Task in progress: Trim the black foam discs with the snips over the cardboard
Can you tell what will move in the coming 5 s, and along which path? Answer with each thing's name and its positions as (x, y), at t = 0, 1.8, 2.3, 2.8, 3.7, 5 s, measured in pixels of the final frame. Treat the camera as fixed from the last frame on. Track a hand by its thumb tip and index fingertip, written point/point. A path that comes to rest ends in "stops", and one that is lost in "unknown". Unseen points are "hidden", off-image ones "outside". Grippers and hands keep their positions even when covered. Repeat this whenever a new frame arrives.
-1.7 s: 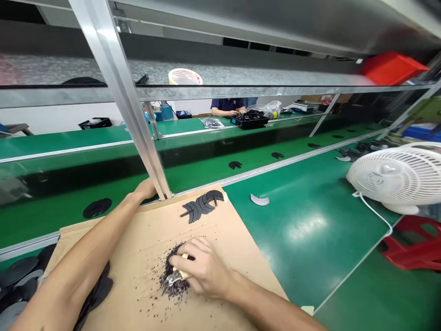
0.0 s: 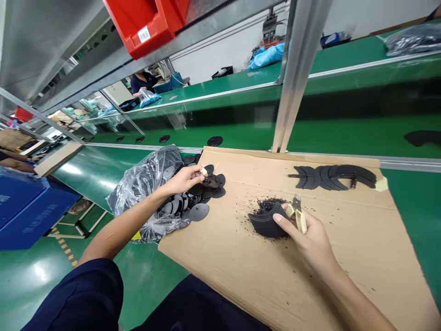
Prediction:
snips with yellow taped handles: (298, 213) hidden hidden (283, 220) (279, 226) (273, 243)
stack of black curved foam pieces: (267, 222) (257, 202) (257, 204) (257, 223) (253, 227) (251, 228)
left hand: (206, 177)/(206, 178) (243, 197)/(252, 197) (260, 212)/(262, 202) (256, 218)/(260, 203) (254, 222)/(257, 210) (250, 228)/(257, 218)

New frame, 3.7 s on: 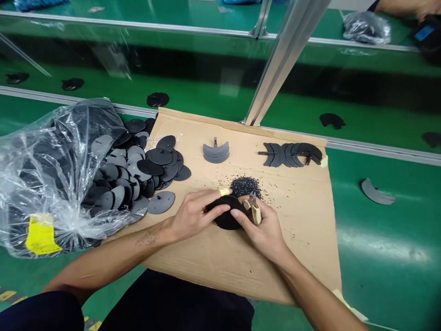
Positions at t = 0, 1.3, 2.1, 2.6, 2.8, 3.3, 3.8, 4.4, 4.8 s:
snips with yellow taped handles: (254, 208) (250, 229) (257, 230) (246, 209) (244, 211) (243, 215) (248, 204) (262, 224) (245, 207)
left hand: (228, 206)/(233, 192) (226, 217)/(235, 206) (228, 222)/(239, 210) (228, 217)/(233, 205) (228, 219)/(234, 206) (230, 220)/(234, 209) (226, 210)/(233, 200) (213, 199)/(229, 197) (219, 208)/(232, 203)
right hand: (231, 206)/(236, 209) (238, 218)/(230, 214) (239, 218)/(231, 216) (247, 202)/(238, 197) (244, 204)/(237, 199) (246, 202)/(243, 204) (251, 203)/(242, 194) (250, 210)/(243, 207) (251, 202)/(243, 195)

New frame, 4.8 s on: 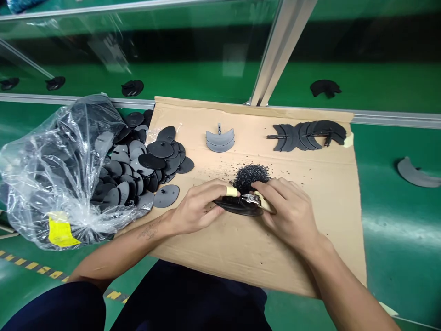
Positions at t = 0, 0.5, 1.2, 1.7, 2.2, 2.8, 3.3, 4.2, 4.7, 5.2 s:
snips with yellow taped handles: (254, 199) (252, 202) (255, 200) (273, 186) (258, 218) (262, 199) (274, 195) (283, 197) (273, 200) (269, 199)
stack of black curved foam pieces: (238, 205) (239, 208) (244, 208) (232, 192) (219, 253) (207, 77) (189, 77) stops
stack of dark grey curved foam pieces: (220, 140) (220, 140) (220, 140) (220, 140) (220, 140) (220, 140) (225, 139) (253, 200) (244, 215) (245, 220)
left hand: (225, 201)/(239, 195) (227, 202)/(239, 199) (236, 209)/(246, 197) (230, 188)/(227, 185) unknown
right hand: (261, 193)/(251, 186) (257, 193)/(250, 187) (271, 196)/(254, 193) (273, 187)/(261, 176) (259, 204)/(245, 203) (273, 192)/(256, 186) (265, 190)/(261, 178) (260, 189)/(268, 198) (252, 199)/(258, 205) (249, 203)/(259, 211)

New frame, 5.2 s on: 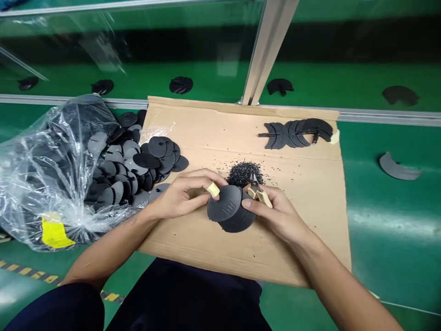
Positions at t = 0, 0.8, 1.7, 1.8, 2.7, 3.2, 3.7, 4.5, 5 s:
snips with yellow taped handles: (259, 193) (256, 196) (291, 184) (287, 187) (260, 199) (258, 200) (257, 212) (255, 225) (249, 195)
stack of dark grey curved foam pieces: (236, 213) (232, 212) (247, 199) (249, 197) (230, 199) (229, 199) (227, 200) (226, 204) (219, 198)
left hand: (214, 193)/(217, 201) (211, 195)/(222, 198) (228, 153)/(236, 150) (217, 166)/(231, 164) (234, 197)/(230, 195) (232, 197)/(231, 194) (230, 203)/(238, 190) (231, 211)/(239, 197) (229, 206)/(231, 194)
right hand: (240, 197)/(250, 204) (236, 198)/(250, 204) (260, 183)/(271, 189) (258, 185)/(270, 193) (237, 194)/(243, 201) (236, 195)/(239, 199) (238, 204)/(234, 201) (239, 209)/(234, 208) (249, 190)/(242, 187)

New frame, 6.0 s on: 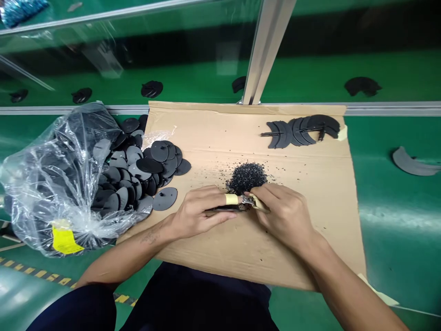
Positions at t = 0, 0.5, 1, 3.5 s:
snips with yellow taped handles: (250, 200) (250, 193) (246, 229) (269, 206)
stack of dark grey curved foam pieces: (225, 210) (223, 196) (232, 206) (215, 153)
left hand: (237, 213)/(242, 198) (232, 200)/(231, 187) (222, 196)/(237, 194) (208, 144)/(213, 146)
right hand: (256, 193)/(251, 197) (257, 192)/(248, 180) (246, 207)/(239, 209) (257, 199)/(249, 193)

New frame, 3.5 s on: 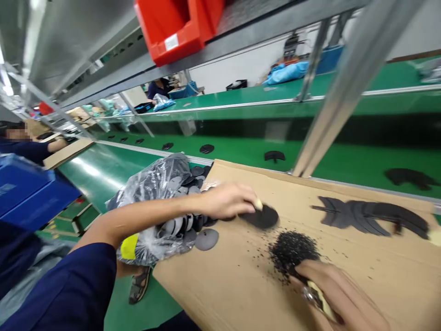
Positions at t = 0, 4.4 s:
snips with yellow taped handles: (317, 298) (321, 258)
stack of dark grey curved foam pieces: (260, 217) (226, 154)
stack of black curved foam pieces: (274, 155) (261, 296)
left hand: (256, 208)/(259, 210) (259, 288)/(262, 281)
right hand: (301, 282)/(291, 270) (285, 259)/(286, 245)

